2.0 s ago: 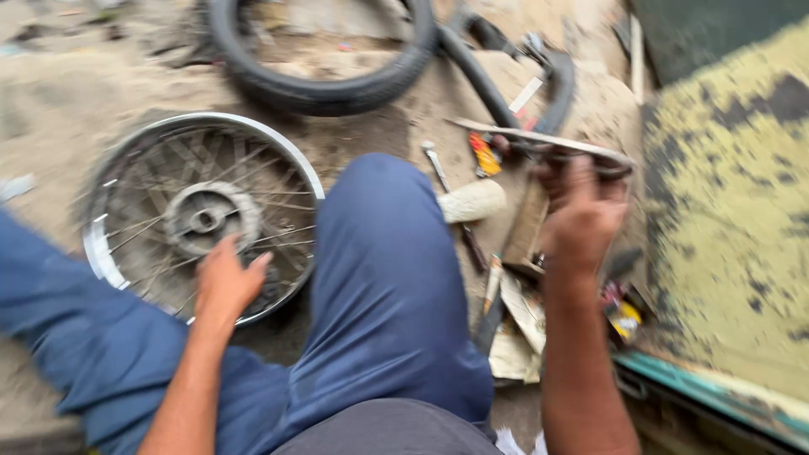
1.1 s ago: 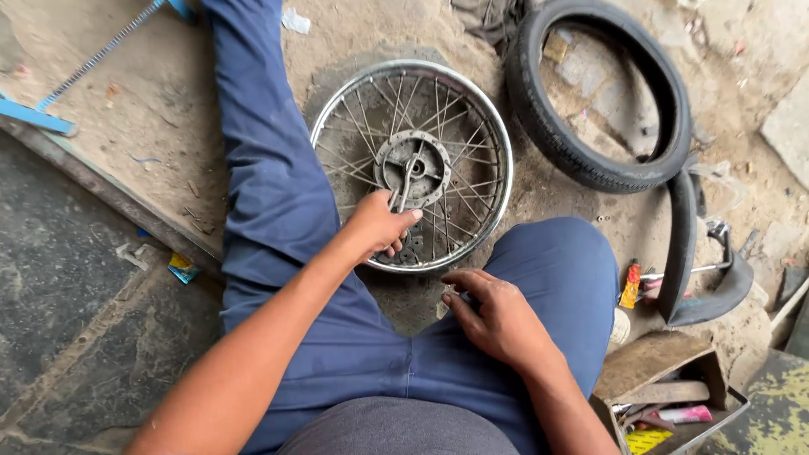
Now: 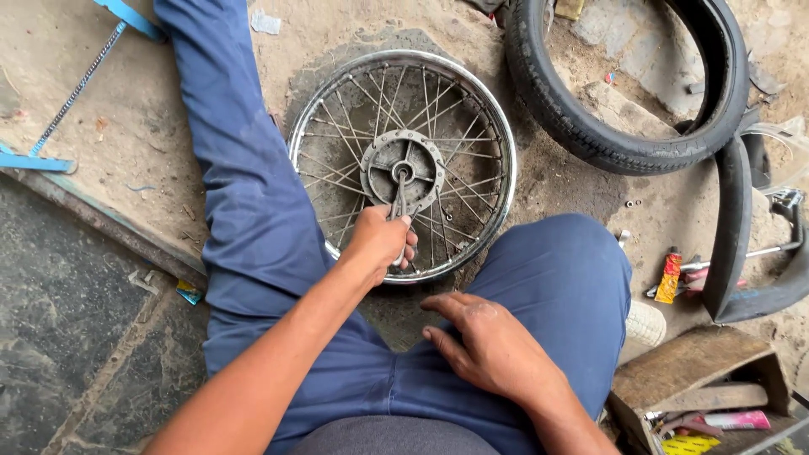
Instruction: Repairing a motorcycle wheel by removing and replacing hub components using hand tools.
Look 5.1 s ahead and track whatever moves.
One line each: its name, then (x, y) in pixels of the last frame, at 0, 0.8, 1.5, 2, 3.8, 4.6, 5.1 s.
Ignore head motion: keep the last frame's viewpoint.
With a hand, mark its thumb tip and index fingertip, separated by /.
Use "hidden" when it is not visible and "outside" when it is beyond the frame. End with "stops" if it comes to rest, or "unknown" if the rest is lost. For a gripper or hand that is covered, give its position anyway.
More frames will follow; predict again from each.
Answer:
long metal pliers: (399, 215) (419, 197) (434, 199) (397, 253) (73, 447) stops
left hand: (407, 216)/(412, 224) (409, 208)/(416, 216) (410, 205)/(416, 212) (417, 218)/(422, 225) (148, 395)/(157, 404) (148, 372)/(158, 377) (144, 370)/(159, 372)

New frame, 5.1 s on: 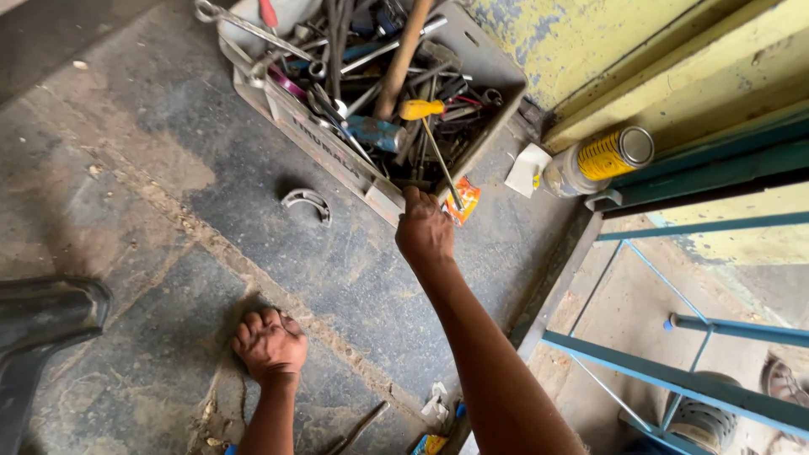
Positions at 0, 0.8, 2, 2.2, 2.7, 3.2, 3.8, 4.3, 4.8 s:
grey plastic crate of tools: (373, 88) (381, 135) (375, 226) stops
steel-handled hammer: hidden hidden (441, 268) (441, 268) (435, 271) (479, 254) (555, 351) (372, 239) (440, 386)
T-handle socket wrench: hidden hidden hidden hidden hidden hidden hidden (403, 222) (500, 327)
left hand: (287, 319)/(273, 323) (285, 318)/(270, 322) (285, 320)/(269, 324) (286, 321)/(269, 324) (285, 319)/(269, 324) (288, 323)/(272, 326) (278, 326)/(257, 333) (278, 333)/(261, 342) (253, 332)/(235, 334)
right hand: (420, 212)/(410, 196) (424, 266)/(422, 250) (503, 215)/(501, 212) (497, 196)/(497, 191) (442, 216)/(456, 186) (512, 217)/(540, 207) (586, 303)/(573, 287) (399, 235)/(388, 247) (484, 347)/(485, 353)

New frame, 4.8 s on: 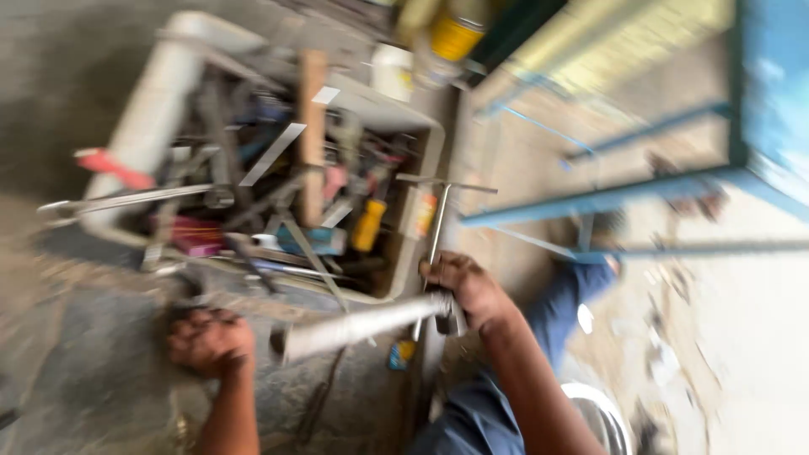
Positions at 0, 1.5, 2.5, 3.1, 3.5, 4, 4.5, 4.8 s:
steel-handled hammer: (377, 322) outside hidden outside outside outside outside outside
T-handle socket wrench: (436, 240) (554, 398) (497, 403) (483, 400) (478, 399) (477, 401) (481, 397) (490, 397)
left hand: (211, 315)/(193, 322) (555, 408)/(549, 394) (503, 411)/(504, 403) (496, 409)/(493, 402) (493, 410)/(488, 403) (492, 410)/(487, 404) (496, 408)/(491, 401) (505, 405)/(497, 401)
right hand: (424, 265)/(427, 270) outside unknown

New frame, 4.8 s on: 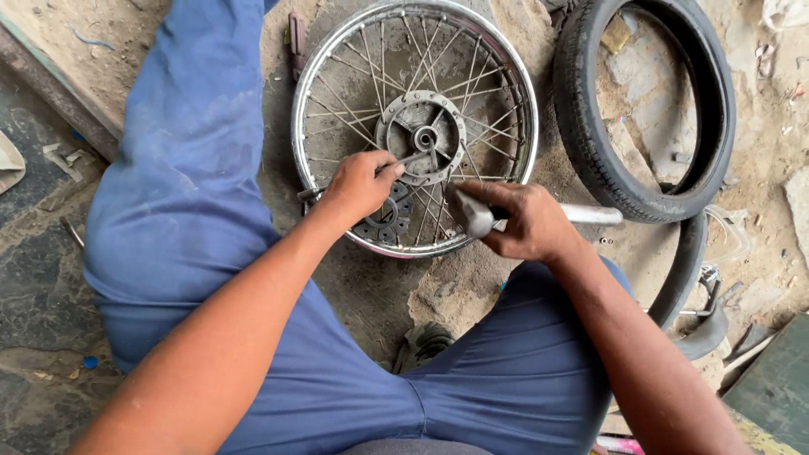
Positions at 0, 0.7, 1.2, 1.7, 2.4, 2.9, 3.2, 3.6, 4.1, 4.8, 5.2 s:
steel-handled hammer: (525, 212) (510, 154) (528, 133) (608, 151) (662, 194) (570, 202) (530, 205) (520, 204) (559, 182) (538, 224) (531, 225)
T-handle socket wrench: (377, 173) (391, 144) (388, 146) (396, 117) (387, 158) stops
left hand: (401, 168)/(397, 167) (408, 141)/(400, 154) (411, 145)/(401, 154) (428, 112)/(413, 129) (415, 163)/(412, 162) (414, 158)/(415, 155) (413, 156)/(415, 156) (412, 160)/(415, 160) (417, 162)/(416, 162) (419, 164)/(422, 162) (418, 163)/(421, 167)
right hand: (479, 230)/(463, 183) (486, 173)/(497, 131) (508, 76)/(515, 58) (608, 92)/(603, 79) (653, 161)/(664, 140) (562, 230)/(556, 159) (496, 227)/(461, 176) (496, 218)/(470, 155) (536, 195)/(549, 144) (516, 236)/(492, 184) (512, 238)/(481, 184)

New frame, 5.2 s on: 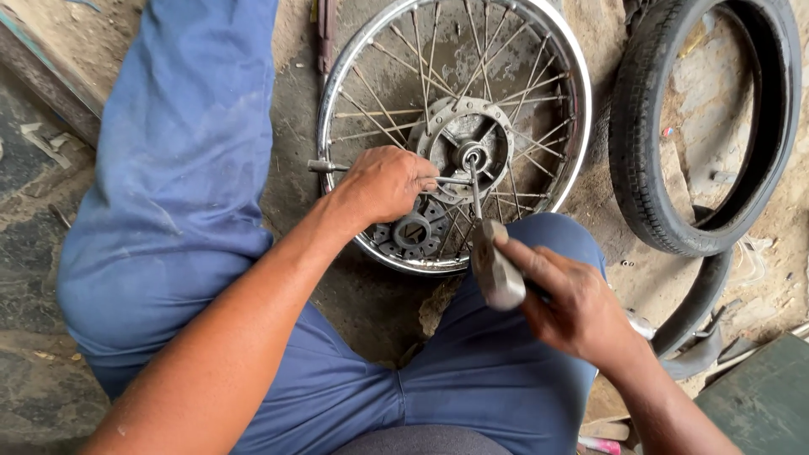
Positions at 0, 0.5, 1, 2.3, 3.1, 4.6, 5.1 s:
steel-handled hammer: (550, 288) (558, 267) (582, 224) (518, 141) (564, 162) (626, 181) (684, 305)
T-handle socket wrench: (402, 174) (403, 181) (406, 178) (421, 129) (424, 148) (431, 158) (434, 168)
left hand: (432, 183)/(435, 186) (424, 185)/(435, 179) (422, 179)/(432, 175) (441, 123)/(435, 132) (433, 148)/(434, 144) (449, 152)/(438, 168) (449, 159)/(440, 174)
right hand: (526, 294)/(501, 236) (528, 275)/(504, 212) (552, 246)/(559, 179) (538, 135)/(523, 149) (595, 121)/(575, 120) (618, 160)/(568, 164) (544, 225)/(542, 230)

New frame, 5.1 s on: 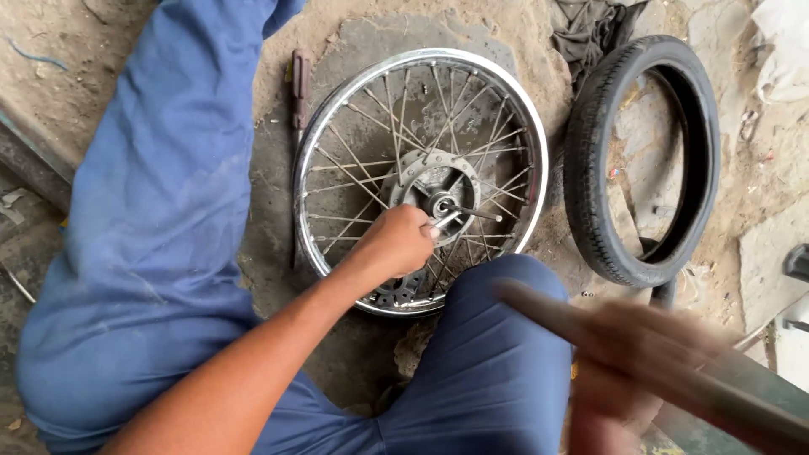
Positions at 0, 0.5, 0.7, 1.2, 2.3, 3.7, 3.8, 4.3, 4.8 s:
spoked motorcycle wheel: (432, 192) (432, 192) (432, 192) (432, 192) (430, 216) (414, 165) (416, 174) stops
steel-handled hammer: (657, 369) (733, 333) (648, 272) (602, 319) (563, 270) stops
T-handle socket wrench: (417, 235) (410, 250) (403, 170) (282, 64) (379, 102) (356, 138) (361, 146) (378, 158) (380, 178)
left hand: (432, 228)/(423, 240) (431, 244)/(422, 253) (411, 168)/(405, 184) (313, 67)/(319, 84) (383, 110)/(387, 106) (376, 133)/(373, 134) (379, 143)/(376, 139) (393, 169)/(388, 163) (396, 190)/(393, 185)
right hand: (526, 299)/(525, 301) (700, 310)/(707, 317) (612, 272)/(622, 276) (534, 265)/(543, 249) (353, 280)/(366, 267) (539, 207)/(542, 204) (538, 199)/(563, 181) (473, 183)/(478, 163) (471, 179)/(478, 159)

